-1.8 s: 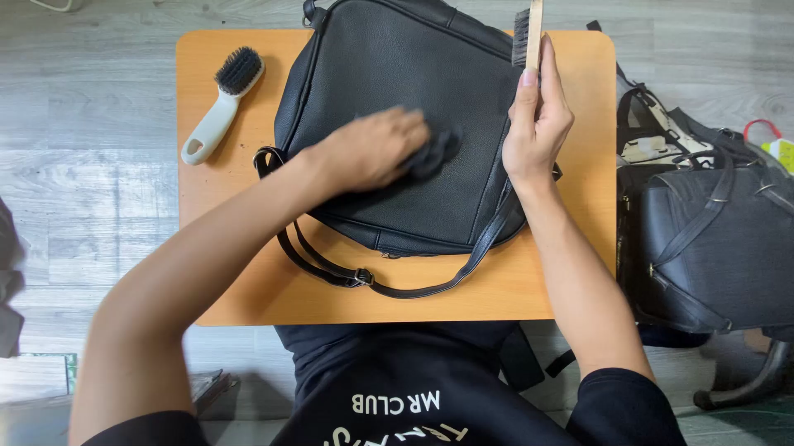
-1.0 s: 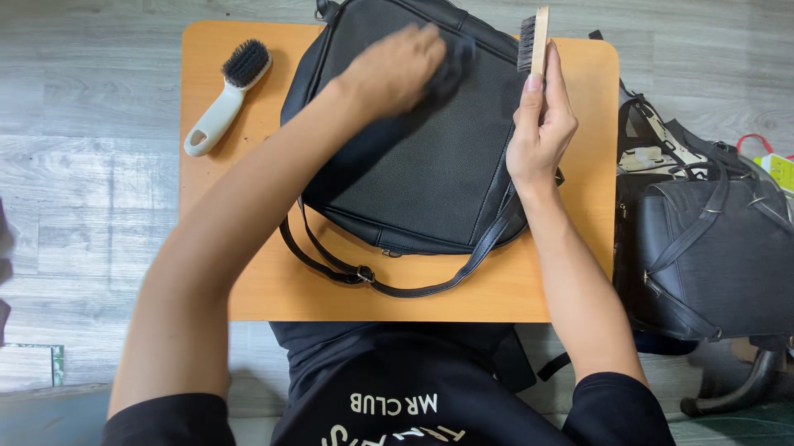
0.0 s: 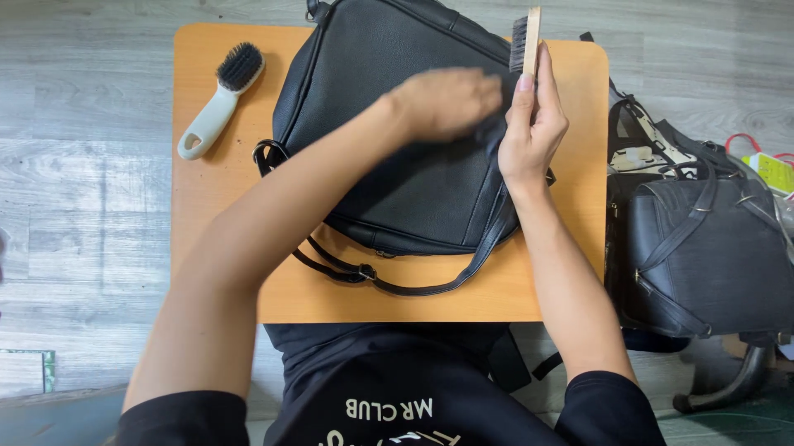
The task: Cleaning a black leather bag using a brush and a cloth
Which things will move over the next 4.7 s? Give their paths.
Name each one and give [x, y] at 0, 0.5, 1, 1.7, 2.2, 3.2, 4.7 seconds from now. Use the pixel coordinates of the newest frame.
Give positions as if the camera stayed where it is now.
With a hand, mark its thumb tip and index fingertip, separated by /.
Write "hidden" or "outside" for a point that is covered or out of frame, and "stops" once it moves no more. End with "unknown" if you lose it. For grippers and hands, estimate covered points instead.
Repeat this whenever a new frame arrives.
dark blue-grey cloth: [494, 114] [414, 32] [385, 214] [502, 78] [435, 225] [417, 163] [425, 127]
left hand: [483, 113]/[485, 110] [380, 52]/[387, 16] [365, 220]/[365, 206] [500, 57]/[501, 54] [411, 228]/[422, 210] [395, 165]/[399, 151] [405, 133]/[405, 125]

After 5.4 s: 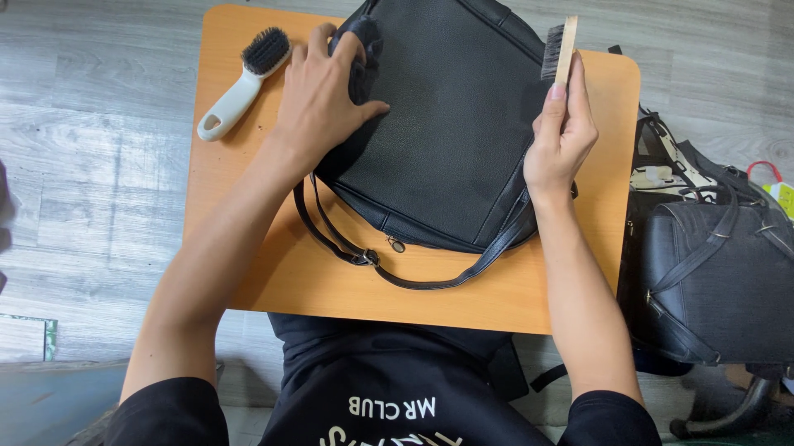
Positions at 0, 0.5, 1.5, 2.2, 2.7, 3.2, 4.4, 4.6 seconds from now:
dark blue-grey cloth: [361, 52] [372, 74] [314, 63] [317, 68] [328, 89] [300, 95] [294, 105] [298, 107]
wooden-handled brush: [561, 57] [551, 58] [526, 67] [526, 67] [525, 68] [416, 77] [349, 164] [373, 135]
left hand: [384, 110]/[356, 59] [365, 112]/[367, 63] [328, 100]/[329, 78] [329, 100]/[332, 54] [340, 99]/[315, 107] [315, 96]/[318, 93] [310, 113]/[316, 110] [311, 112]/[317, 111]
right hand: [560, 90]/[575, 55] [558, 84]/[569, 53] [536, 94]/[544, 61] [535, 94]/[543, 62] [535, 95]/[543, 63] [436, 106]/[430, 62] [372, 187]/[359, 150] [395, 158]/[381, 122]

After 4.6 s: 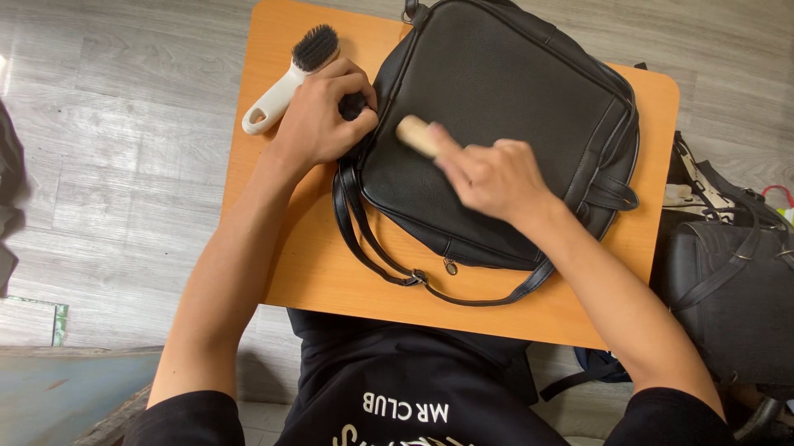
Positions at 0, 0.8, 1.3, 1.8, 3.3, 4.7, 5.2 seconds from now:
wooden-handled brush: [422, 138] [397, 184] [452, 162] [418, 184] [443, 54] [428, 76] [438, 92]
right hand: [441, 162]/[432, 126] [424, 201]/[407, 171] [463, 192]/[462, 150] [442, 210]/[421, 173] [466, 88]/[457, 38] [442, 107]/[440, 61] [450, 124]/[451, 77]

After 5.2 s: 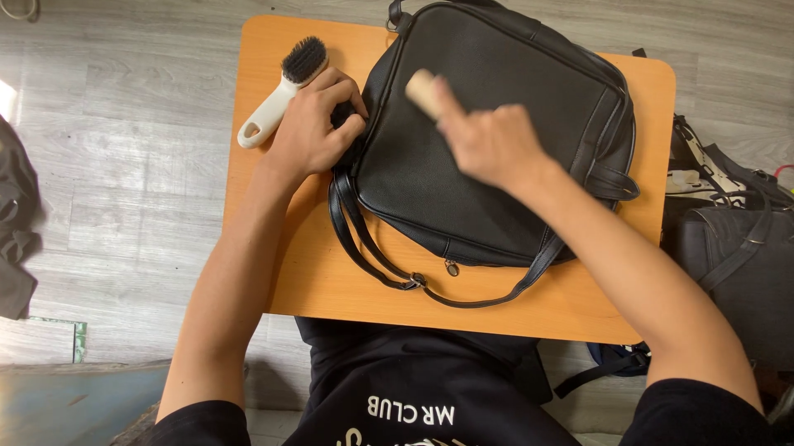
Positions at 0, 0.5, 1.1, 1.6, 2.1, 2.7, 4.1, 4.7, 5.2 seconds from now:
dark blue-grey cloth: [341, 113] [341, 113] [341, 115] [342, 114] [343, 112] [342, 115] hidden [431, 210] [537, 256]
wooden-handled brush: [428, 95] [409, 167] [498, 78] [473, 120] [433, 193] [550, 101] [636, 84] stops
left hand: [356, 118]/[362, 120] [356, 116]/[362, 118] [355, 119]/[360, 121] [357, 117]/[360, 120] [357, 116]/[362, 116] [356, 119]/[362, 121] [513, 223]/[518, 219] [425, 213]/[428, 199] [535, 262]/[533, 244]
right hand: [443, 126]/[440, 79] [442, 186]/[397, 166] [513, 110]/[492, 66] [495, 156]/[463, 109] [459, 217]/[423, 193] [566, 140]/[546, 88] [636, 108]/[645, 82] stops

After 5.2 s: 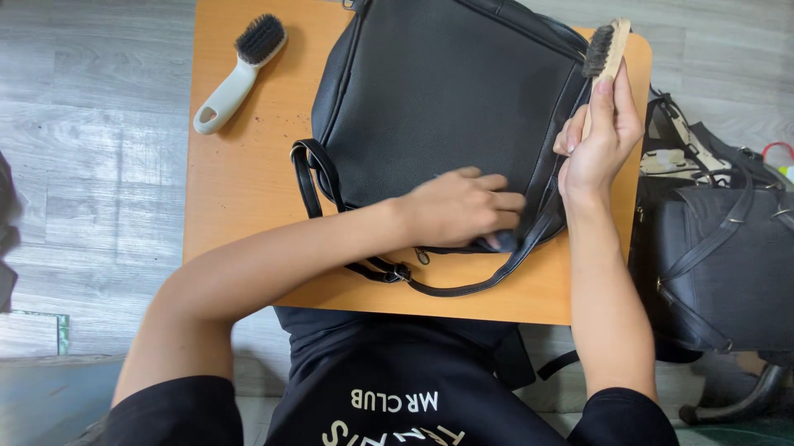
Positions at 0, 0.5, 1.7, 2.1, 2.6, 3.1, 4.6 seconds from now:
dark blue-grey cloth: [502, 238] [462, 197] [436, 25] [508, 169] [502, 72] [432, 55] [455, 135]
wooden-handled brush: [607, 55] [601, 53] [601, 56] [606, 56] [627, 57] [616, 56] [619, 58]
left hand: [500, 244]/[499, 225] [476, 197]/[474, 176] [414, 19]/[434, 2] [530, 150]/[531, 134] [576, 80]/[593, 65] [434, 55]/[430, 39] [457, 127]/[463, 110]

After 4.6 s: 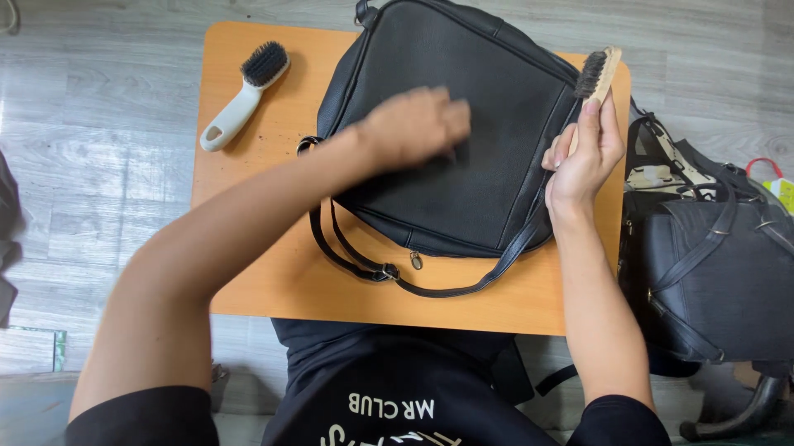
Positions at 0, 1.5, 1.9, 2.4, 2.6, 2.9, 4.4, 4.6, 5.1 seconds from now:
dark blue-grey cloth: [449, 151] [477, 87] [466, 228] [449, 228] [367, 128] [456, 229] [285, 72] [339, 84] [332, 101]
wooden-handled brush: [598, 79] [592, 79] [593, 80] [592, 77] [591, 78] [589, 78] [585, 74] [586, 75] [525, 83]
black leather bag with loose strap: [450, 128] [449, 132] [451, 131] [450, 132] [450, 130] [447, 130] [444, 127] [444, 127] [426, 126]
left hand: [452, 143]/[457, 128] [474, 73]/[479, 63] [476, 202]/[479, 198] [450, 228]/[446, 207] [371, 125]/[356, 101] [464, 223]/[467, 204] [260, 18]/[269, 30] [342, 71]/[335, 60] [350, 118]/[332, 78]
right hand: [594, 101]/[595, 79] [586, 103]/[591, 75] [587, 103]/[593, 74] [588, 101]/[592, 72] [587, 102]/[590, 72] [589, 102]/[596, 76] [580, 99]/[583, 70] [580, 99]/[582, 71] [525, 113]/[544, 74]

